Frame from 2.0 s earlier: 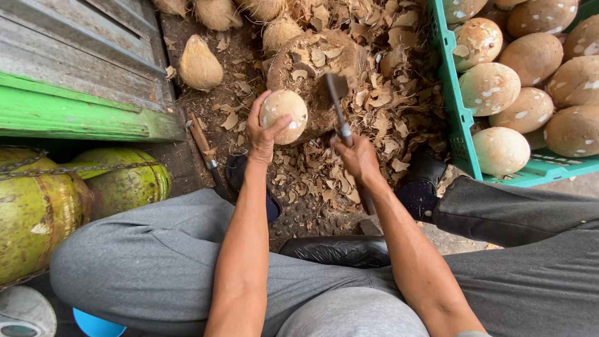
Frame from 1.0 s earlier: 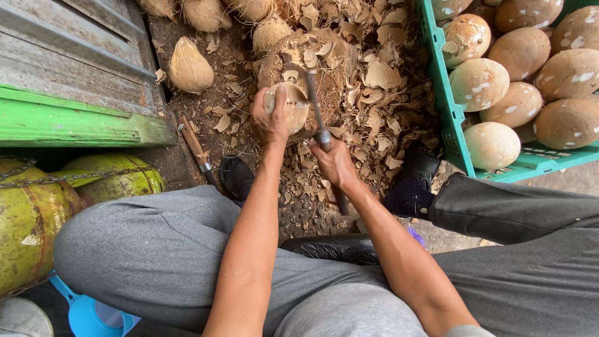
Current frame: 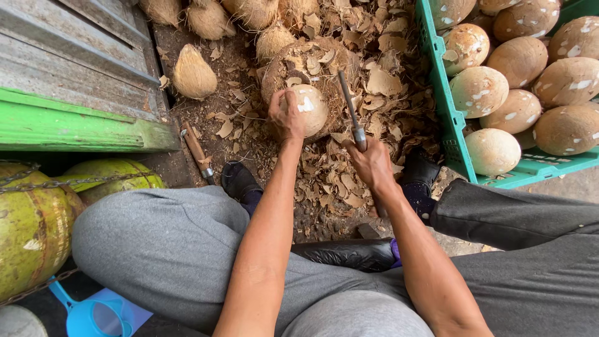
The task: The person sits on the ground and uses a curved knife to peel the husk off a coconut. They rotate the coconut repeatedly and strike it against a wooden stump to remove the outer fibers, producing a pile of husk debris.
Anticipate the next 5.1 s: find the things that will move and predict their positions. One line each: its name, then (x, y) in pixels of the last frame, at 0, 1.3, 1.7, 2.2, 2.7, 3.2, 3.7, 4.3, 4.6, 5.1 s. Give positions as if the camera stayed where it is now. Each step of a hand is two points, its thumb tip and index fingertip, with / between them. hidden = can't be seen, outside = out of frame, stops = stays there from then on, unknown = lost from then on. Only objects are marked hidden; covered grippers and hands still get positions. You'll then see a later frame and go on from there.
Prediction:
cleaver with wooden handle: (358, 134) (346, 130) (352, 159) (348, 248) (351, 223) (355, 169) (387, 112) (372, 133) (408, 96) (418, 91)
peeled coconut with white patches: (303, 110) outside outside stops
fibrous brown coconut: hidden hidden hidden hidden outside (285, 74) (259, 86) (315, 104) (316, 99) (312, 95)
left hand: (287, 89)/(288, 94) (570, 23)/outside outside outside outside (308, 80)/(248, 49) (277, 72)/(218, 66) (315, 86)/(292, 73) (302, 76)/(296, 93) (306, 78)/(293, 88)
right hand: (345, 138)/(356, 154) (339, 141)/(347, 150) (342, 161)/(346, 170) (337, 230)/(339, 241) (338, 215)/(339, 223) (350, 173)/(351, 176) (382, 115)/(383, 124) (361, 141)/(367, 149) (388, 117)/(390, 123) (385, 111)/(386, 131)

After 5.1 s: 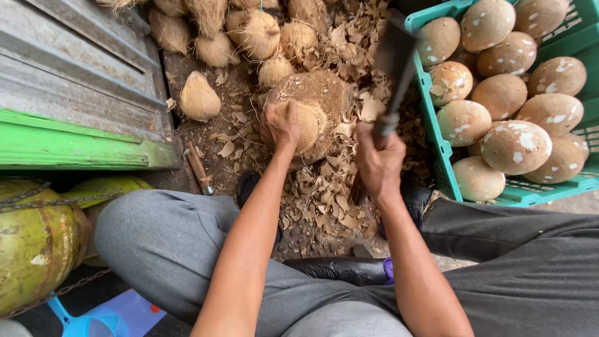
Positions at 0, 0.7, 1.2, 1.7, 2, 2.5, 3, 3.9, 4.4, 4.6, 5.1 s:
cleaver with wooden handle: (385, 122) (366, 137) (349, 144) (334, 166) (372, 129) (376, 131) (332, 150) (337, 150) (359, 138) (354, 154) (354, 154)
fibrous brown coconut: (298, 124) (301, 137) (296, 132) (293, 143) (304, 134) (302, 132) (287, 140) (292, 139) (298, 140) (312, 137) (304, 125)
left hand: (292, 109)/(281, 117) (304, 122)/(285, 126) (288, 107)/(280, 122) (299, 115)/(269, 118) (299, 109)/(292, 124) (293, 113)/(289, 120) (270, 116)/(272, 125) (273, 113)/(274, 129) (305, 130)/(289, 117) (319, 142)/(308, 112) (313, 119)/(300, 99)
right hand: (357, 139)/(359, 157) (349, 145)/(357, 163) (336, 152)/(348, 170) (324, 171)/(328, 180) (349, 145)/(354, 163) (351, 148)/(351, 168) (321, 158)/(330, 175) (327, 157)/(339, 171) (350, 138)/(360, 130) (329, 147)/(328, 148) (310, 159)/(313, 159)

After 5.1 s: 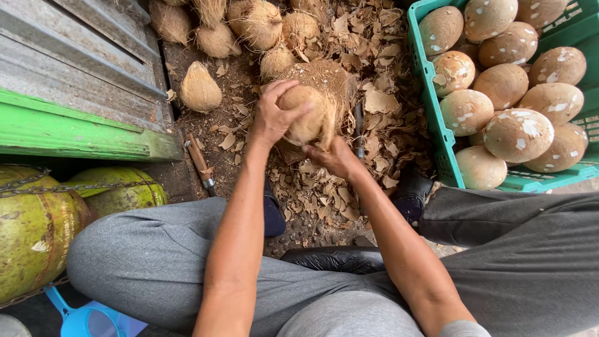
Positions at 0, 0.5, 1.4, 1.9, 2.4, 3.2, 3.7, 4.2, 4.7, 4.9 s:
cleaver with wooden handle: (359, 145) (359, 145) (359, 145) (359, 145) (359, 145) (361, 147) (384, 122) (328, 141) (329, 137) (351, 127)
fibrous brown coconut: (304, 114) (293, 115) (288, 118) (284, 120) (292, 117) (293, 119) (298, 120) (291, 121) stops
strip of coconut husk fibers: (328, 128) (311, 141) (323, 156) (410, 179) hidden hidden hidden hidden hidden hidden
left hand: (313, 108)/(299, 87) (308, 97)/(299, 99) (309, 114)/(293, 101) (303, 106)/(289, 97) (307, 104)/(293, 104) (292, 97)/(284, 105) (294, 98)/(284, 106) (280, 94)/(280, 103) (281, 93)/(278, 100) (282, 99)/(284, 108)
right hand: (310, 149)/(313, 149) (317, 162)/(320, 171) (322, 184)/(332, 194) (420, 212)/(426, 210) (377, 62)/(389, 65) (356, 175)/(376, 160) (375, 148)/(382, 145) (325, 161)/(334, 168) (323, 157)/(331, 169) (334, 150)/(341, 160)

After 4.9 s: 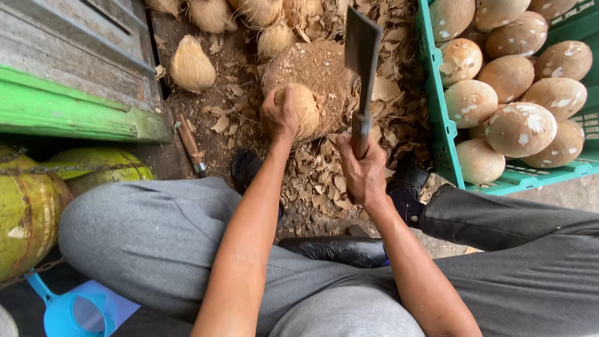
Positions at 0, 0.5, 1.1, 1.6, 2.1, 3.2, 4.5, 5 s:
cleaver with wooden handle: (361, 122) (351, 127) (359, 124) (366, 129) (357, 131) (345, 136) (346, 139) (351, 140)
left hand: (286, 88)/(286, 98) (288, 91)/(290, 92) (283, 85)/(287, 105) (284, 86)/(288, 106) (284, 82)/(292, 96) (289, 94)/(289, 96) (288, 95)/(294, 112) (302, 91)/(292, 89)
right hand: (340, 145)/(346, 155) (341, 150)/(343, 155) (340, 146)/(346, 163) (341, 147)/(349, 167) (339, 142)/(346, 160) (333, 153)/(335, 150) (331, 153)/(340, 169) (340, 151)/(344, 158)

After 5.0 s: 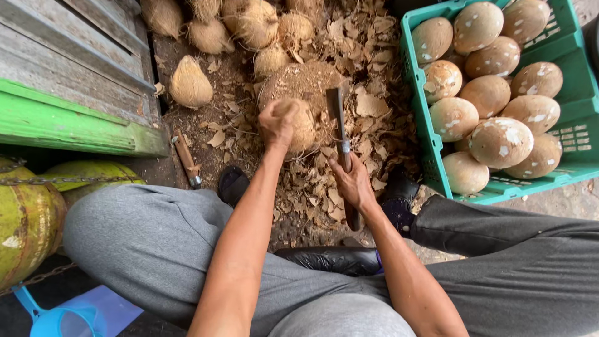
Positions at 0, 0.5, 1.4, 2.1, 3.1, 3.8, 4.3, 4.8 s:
cleaver with wooden handle: (343, 146) (361, 131) (327, 141) (345, 134) (339, 150) (339, 145) (352, 138) (362, 136)
left hand: (297, 100)/(287, 98) (281, 89)/(283, 93) (284, 91)/(289, 100) (281, 103)/(284, 120) (278, 94)/(285, 112) (292, 98)/(294, 113) (283, 97)/(278, 111) (284, 99)/(284, 116)
right hand: (334, 157)/(337, 164) (339, 142)/(345, 159) (324, 151)/(326, 164) (326, 150)/(335, 167) (324, 158)/(334, 173) (327, 155)/(336, 162) (335, 148)/(340, 164) (335, 148)/(338, 166)

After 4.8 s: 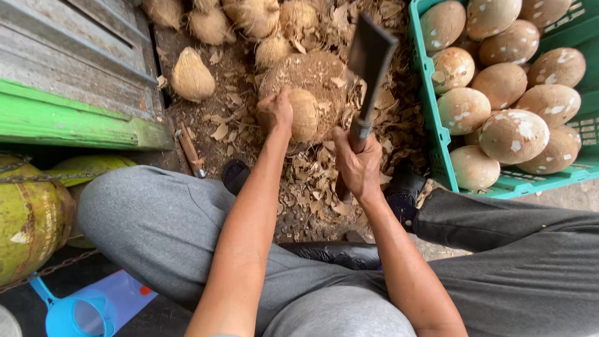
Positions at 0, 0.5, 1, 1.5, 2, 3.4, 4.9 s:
cleaver with wooden handle: (360, 128) (327, 139) (334, 139) (329, 149) (330, 142) (346, 129) (325, 143)
fibrous brown coconut: (293, 115) (290, 118) (287, 118) (290, 119) (293, 120) (292, 119) (281, 120)
left hand: (282, 92)/(282, 109) (281, 87)/(286, 107) (277, 90)/(279, 110) (280, 93)/(277, 116) (285, 90)/(291, 106) (284, 93)/(286, 100) (284, 99)/(272, 90)
right hand: (334, 141)/(337, 159) (319, 139)/(322, 152) (319, 159)/(330, 172) (318, 159)/(330, 172) (319, 147)/(327, 162) (329, 143)/(337, 161) (314, 158)/(325, 171)

